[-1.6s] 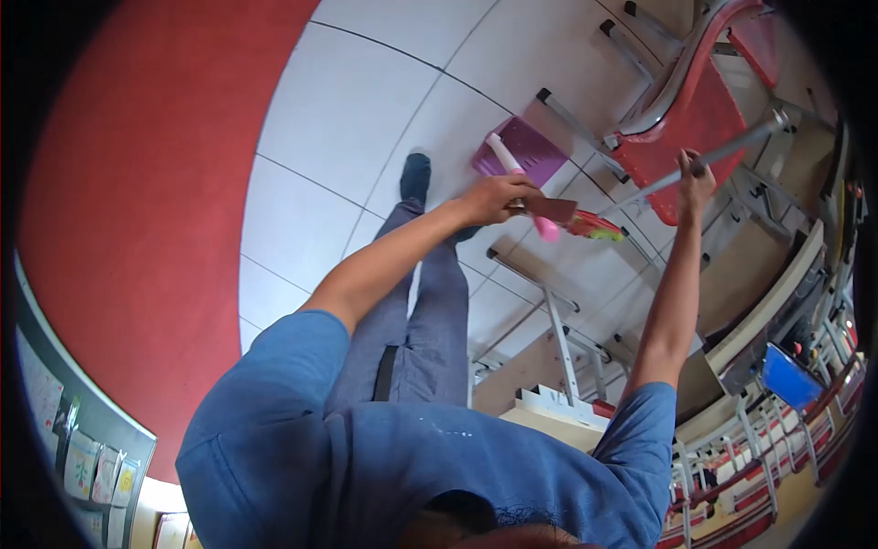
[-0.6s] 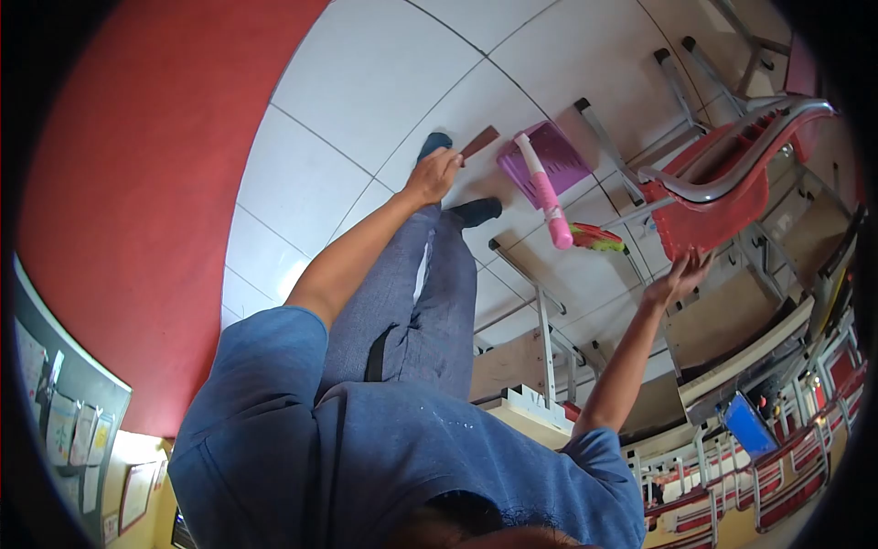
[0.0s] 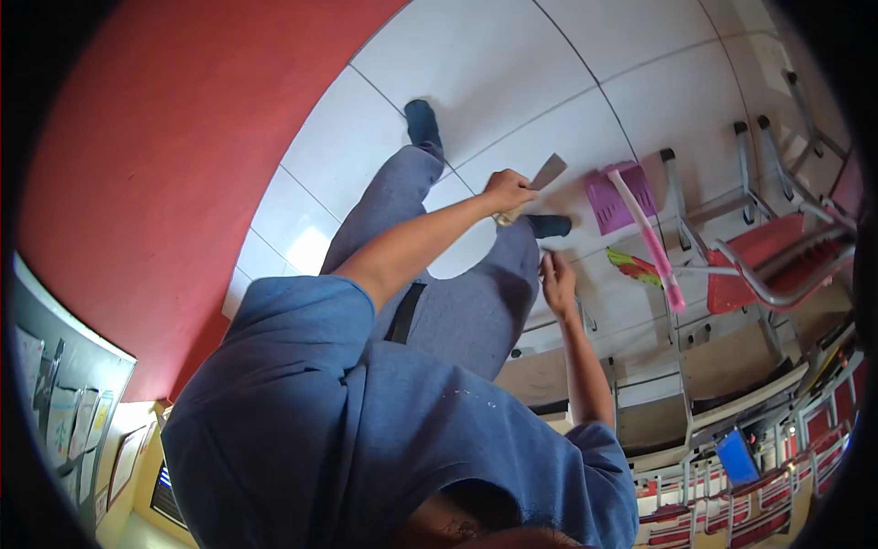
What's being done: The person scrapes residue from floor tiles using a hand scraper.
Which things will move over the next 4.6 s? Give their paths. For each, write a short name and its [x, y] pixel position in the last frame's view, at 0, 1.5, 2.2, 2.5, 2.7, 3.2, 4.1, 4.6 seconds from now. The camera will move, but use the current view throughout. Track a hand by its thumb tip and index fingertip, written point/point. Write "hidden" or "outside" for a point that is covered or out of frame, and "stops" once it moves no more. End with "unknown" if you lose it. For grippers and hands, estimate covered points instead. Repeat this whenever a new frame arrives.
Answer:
metal hand scraper with wooden handle: [532, 187] [458, 69] [418, 106] [371, 160] [370, 180] [365, 193] [351, 192] [354, 188]
left hand: [539, 198]/[526, 196] [376, 191]/[362, 186] [391, 193]/[386, 186] [376, 231]/[368, 234] stops
right hand: [545, 257]/[540, 254] [463, 76]/[467, 72] [424, 106]/[417, 102] [378, 158]/[372, 156] [376, 181]/[371, 179] [368, 193]/[369, 191] [355, 193]/[358, 189] [358, 190]/[359, 186]

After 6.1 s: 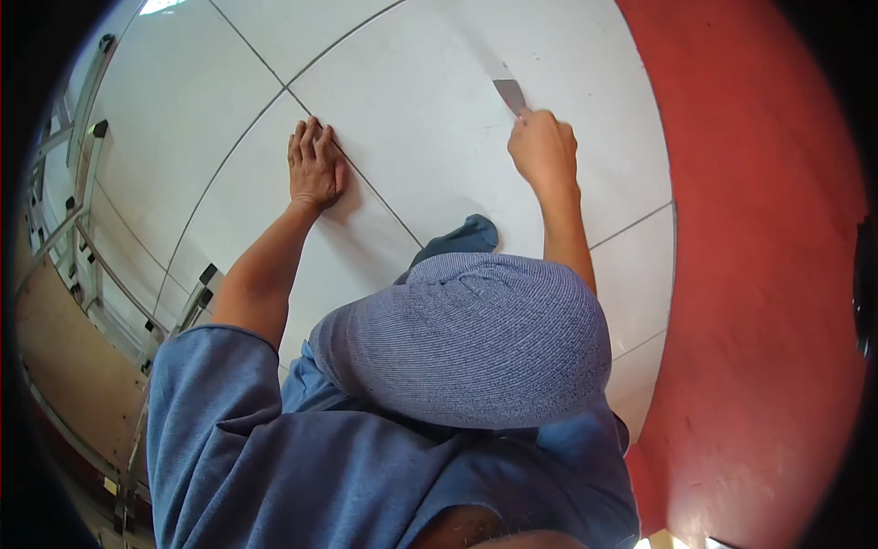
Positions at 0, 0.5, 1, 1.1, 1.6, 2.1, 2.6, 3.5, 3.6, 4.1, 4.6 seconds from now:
metal hand scraper with wooden handle: [519, 108] [527, 99] [524, 99] [520, 96] [521, 79] [501, 186] [532, 213] [504, 234] [504, 248] [500, 241] [518, 153]
right hand: [523, 120]/[523, 118] [534, 121]/[533, 119] [531, 119]/[531, 117] [524, 122]/[525, 119] [521, 104]/[522, 111] [506, 199]/[510, 199] [541, 241]/[541, 225] [498, 275]/[514, 258] [497, 285]/[512, 268] [489, 287]/[506, 272] [524, 185]/[527, 162]

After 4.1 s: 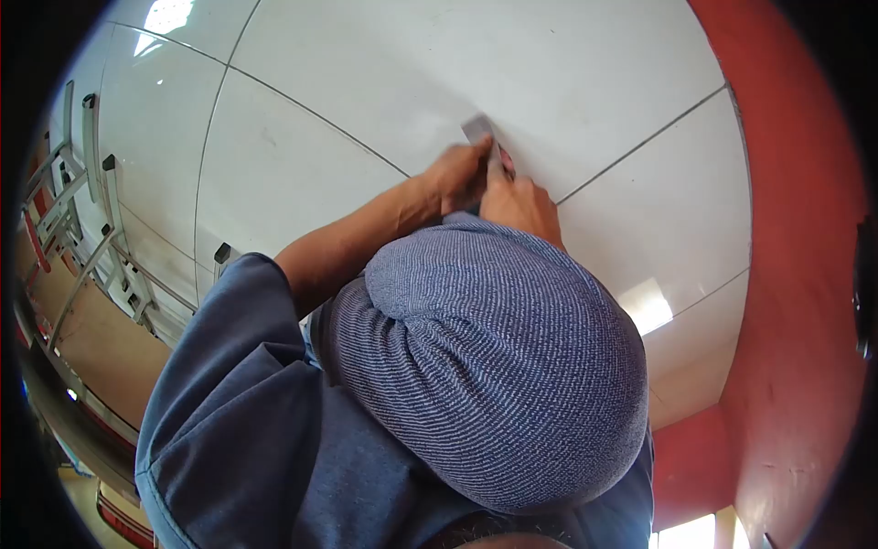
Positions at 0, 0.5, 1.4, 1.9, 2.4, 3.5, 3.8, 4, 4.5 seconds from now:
metal hand scraper with wooden handle: [491, 147] [469, 28] outside outside outside [322, 38] [279, 44] [305, 72] [650, 146]
left hand: [487, 141]/[507, 168] [468, 15]/[492, 21] outside outside outside outside [282, 9]/[293, 18] [308, 28]/[318, 40] [629, 105]/[631, 114]
right hand: [480, 207]/[508, 186] [477, 55]/[480, 32] outside outside outside [421, 60]/[429, 27] [571, 55]/[586, 26] [518, 61]/[522, 34] [651, 170]/[672, 141]

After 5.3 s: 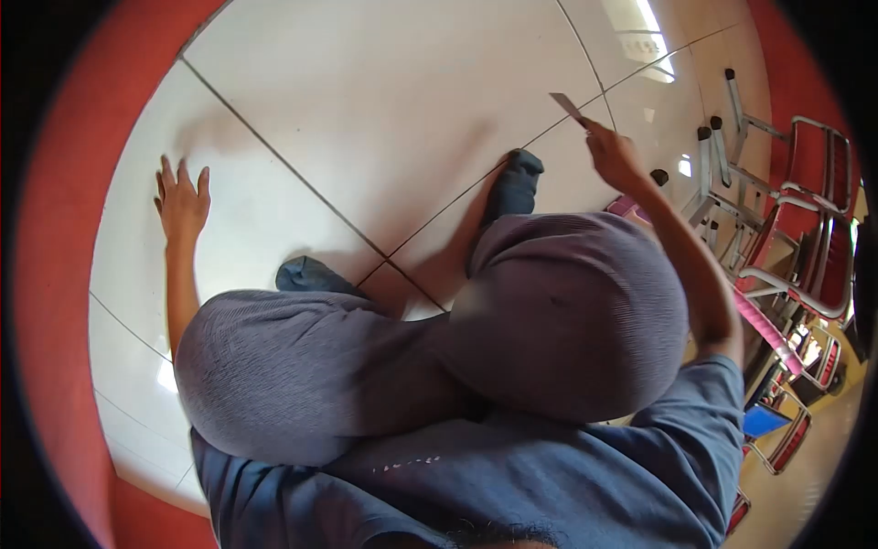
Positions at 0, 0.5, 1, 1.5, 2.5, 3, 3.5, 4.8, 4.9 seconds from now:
metal hand scraper with wooden handle: [578, 115] [566, 49] [565, 21] [573, 34] outside outside outside [292, 58] [282, 65]
left hand: [202, 172]/[181, 156] [224, 197]/[216, 179] [290, 139]/[278, 131] [274, 248]/[254, 228] [311, 365]/[310, 359] [299, 320]/[283, 316] [312, 318]/[293, 315] [294, 301]/[284, 309] [297, 298]/[288, 304]
right hand: [590, 136]/[583, 123] [572, 63]/[566, 58] [572, 35]/[567, 29] [583, 44]/[583, 49] outside outside outside [292, 57]/[309, 49] [292, 71]/[309, 64]

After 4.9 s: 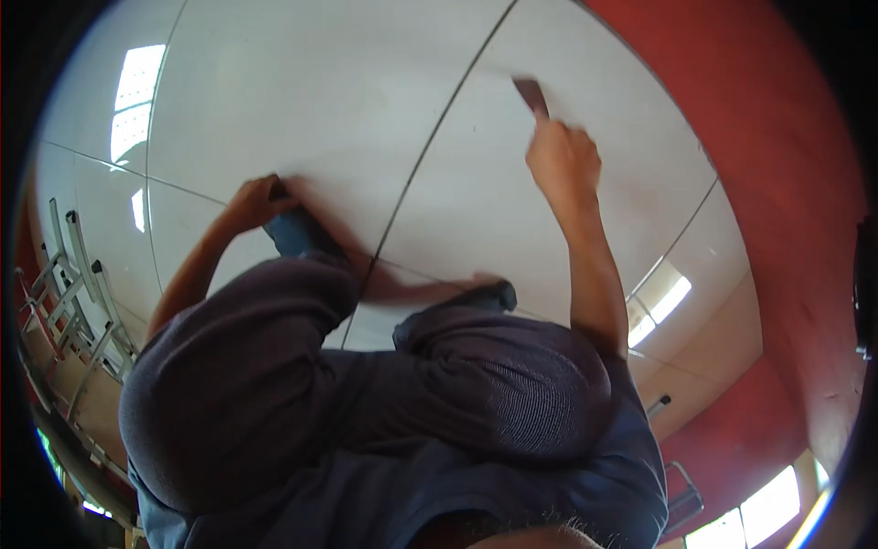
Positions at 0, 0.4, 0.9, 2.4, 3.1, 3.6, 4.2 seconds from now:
metal hand scraper with wooden handle: [539, 111] [494, 149] [489, 145] [708, 174] [697, 270] stops
left hand: [292, 204]/[279, 194] [295, 206]/[291, 188] [331, 164]/[319, 158] [562, 164]/[583, 148] [650, 199]/[659, 198] [667, 149]/[684, 131] [615, 106]/[633, 81]
right hand: [536, 127]/[544, 136] [509, 181]/[507, 160] [499, 187]/[500, 167] [705, 186]/[703, 186] [689, 268]/[688, 269] stops

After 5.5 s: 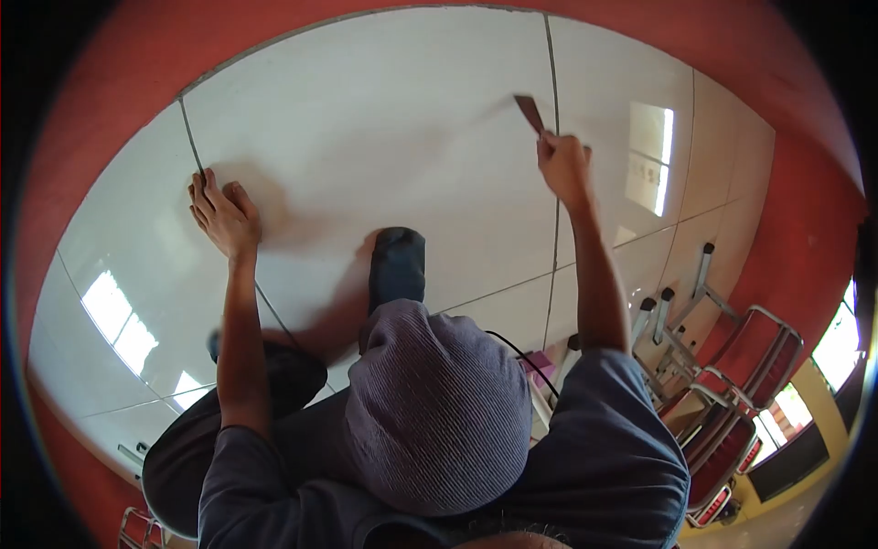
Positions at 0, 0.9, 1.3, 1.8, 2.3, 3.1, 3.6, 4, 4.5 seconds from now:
metal hand scraper with wooden handle: [538, 126] [513, 109] [502, 132] [529, 67] [553, 99] [542, 74] [518, 133] [501, 166] [469, 82]
right hand: [542, 135]/[542, 138] [522, 123]/[524, 128] [507, 126]/[510, 131] [535, 77]/[537, 85] [556, 110]/[561, 105] [546, 86]/[548, 86] [530, 154]/[529, 150] [509, 172]/[510, 179] [480, 100]/[488, 114]

